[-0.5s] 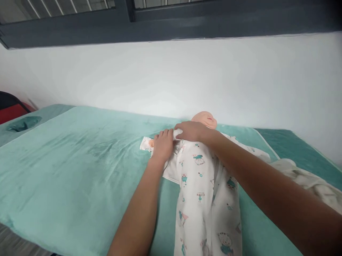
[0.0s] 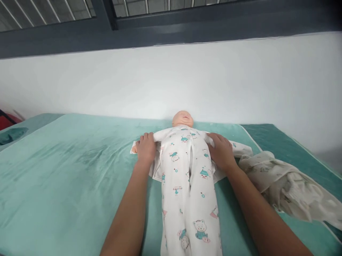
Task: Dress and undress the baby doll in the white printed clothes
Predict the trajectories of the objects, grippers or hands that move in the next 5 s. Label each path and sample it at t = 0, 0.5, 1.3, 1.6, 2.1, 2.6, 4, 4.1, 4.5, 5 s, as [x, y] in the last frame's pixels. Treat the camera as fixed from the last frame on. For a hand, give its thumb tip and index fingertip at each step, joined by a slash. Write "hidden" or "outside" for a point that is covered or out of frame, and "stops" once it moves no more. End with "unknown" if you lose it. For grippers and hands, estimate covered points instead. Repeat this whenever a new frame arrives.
baby doll: [184, 140] [184, 140] [179, 138] [177, 137] [176, 137] [171, 134] [175, 139] stops
white baby shirt: [216, 167] [217, 162] [216, 161] [217, 160] [216, 161] [212, 157] [215, 159] [215, 160] [212, 163] [225, 153]
left hand: [154, 142]/[153, 137] [174, 135]/[178, 130] [209, 145]/[210, 140] [205, 144]/[207, 139] [209, 144]/[210, 141] [199, 133]/[203, 132] [202, 137]/[201, 133] [194, 132]/[192, 130] [165, 135]/[166, 132] [174, 141]/[170, 137]
right hand: [209, 144]/[206, 135] [216, 143]/[210, 135] [218, 139]/[217, 134] [221, 139]/[220, 136] [222, 139]/[220, 136] [224, 139]/[223, 134] [226, 135]/[222, 133] [224, 135]/[221, 136] [213, 134]/[210, 130] [189, 141]/[187, 132]

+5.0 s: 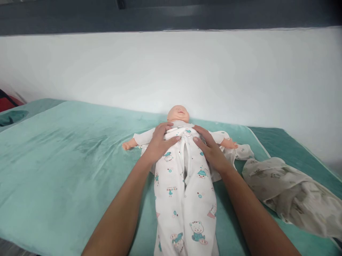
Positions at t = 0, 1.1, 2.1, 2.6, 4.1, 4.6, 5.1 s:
baby doll: [181, 135] [184, 140] [184, 140] [184, 140] [182, 146] [185, 142] [187, 139]
white pants with teal prints: [184, 188] [184, 196] [182, 203] [185, 212] [185, 208] stops
left hand: [178, 137]/[174, 132] [177, 138]/[175, 138] [167, 138]/[167, 138] [167, 172]/[164, 176] unknown
right hand: [194, 139]/[193, 129] [205, 135]/[210, 151] [193, 166]/[210, 167] [196, 162]/[212, 167] [199, 149]/[199, 134] [197, 144]/[193, 131] unknown

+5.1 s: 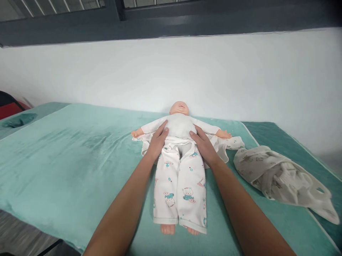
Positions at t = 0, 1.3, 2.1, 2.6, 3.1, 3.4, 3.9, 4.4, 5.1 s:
white pants with teal prints: [180, 183] [180, 187] [179, 186] [180, 191] [181, 190] [181, 193] [182, 181] [182, 177] [182, 186]
left hand: [168, 128]/[169, 121] [176, 150]/[171, 148] [165, 146]/[165, 150] [162, 167]/[162, 171] [173, 175]/[168, 166] [172, 172]/[167, 165] [173, 158]/[170, 153] [173, 156]/[169, 154] [175, 174]/[170, 174]

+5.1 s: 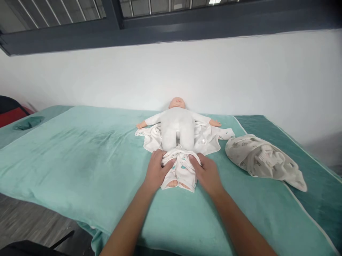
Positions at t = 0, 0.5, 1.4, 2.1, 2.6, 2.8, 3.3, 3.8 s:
white pants with teal prints: [180, 169] [180, 169] [180, 185] outside hidden hidden hidden [132, 188]
left hand: [173, 159]/[169, 160] [176, 190]/[168, 152] [169, 206]/[164, 187] unknown
right hand: [190, 155]/[197, 166] [185, 183]/[186, 157] [196, 202]/[193, 196] unknown

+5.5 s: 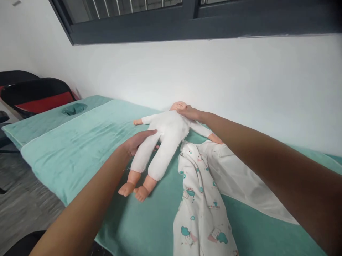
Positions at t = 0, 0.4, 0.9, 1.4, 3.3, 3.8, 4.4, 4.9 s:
white pants with teal prints: [200, 206] [200, 206] [209, 234] outside hidden hidden hidden hidden
white baby shirt: [240, 178] [240, 178] [241, 167] [333, 218] hidden hidden hidden hidden
left hand: [158, 131]/[162, 141] [152, 135]/[148, 135] [241, 222]/[234, 209] outside outside unknown
right hand: [176, 111]/[179, 108] [196, 118]/[199, 126] [251, 157]/[247, 156] unknown

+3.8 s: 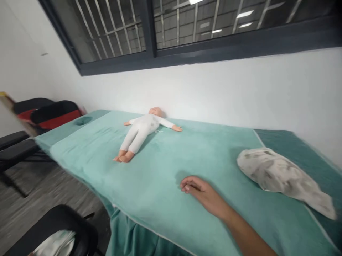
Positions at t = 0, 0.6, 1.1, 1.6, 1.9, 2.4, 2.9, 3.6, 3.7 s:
cream printed baby top: [278, 176] [278, 176] [263, 159] [217, 142] [217, 142] [220, 145] [215, 145] [211, 152] [211, 152]
small cream printed garment: hidden hidden hidden hidden hidden hidden hidden [243, 136] [227, 142]
right hand: [186, 186]/[182, 187] [258, 176]/[261, 166] [249, 161]/[251, 155] [219, 137]/[218, 136] [226, 137]/[222, 137] [234, 135]/[220, 134] unknown

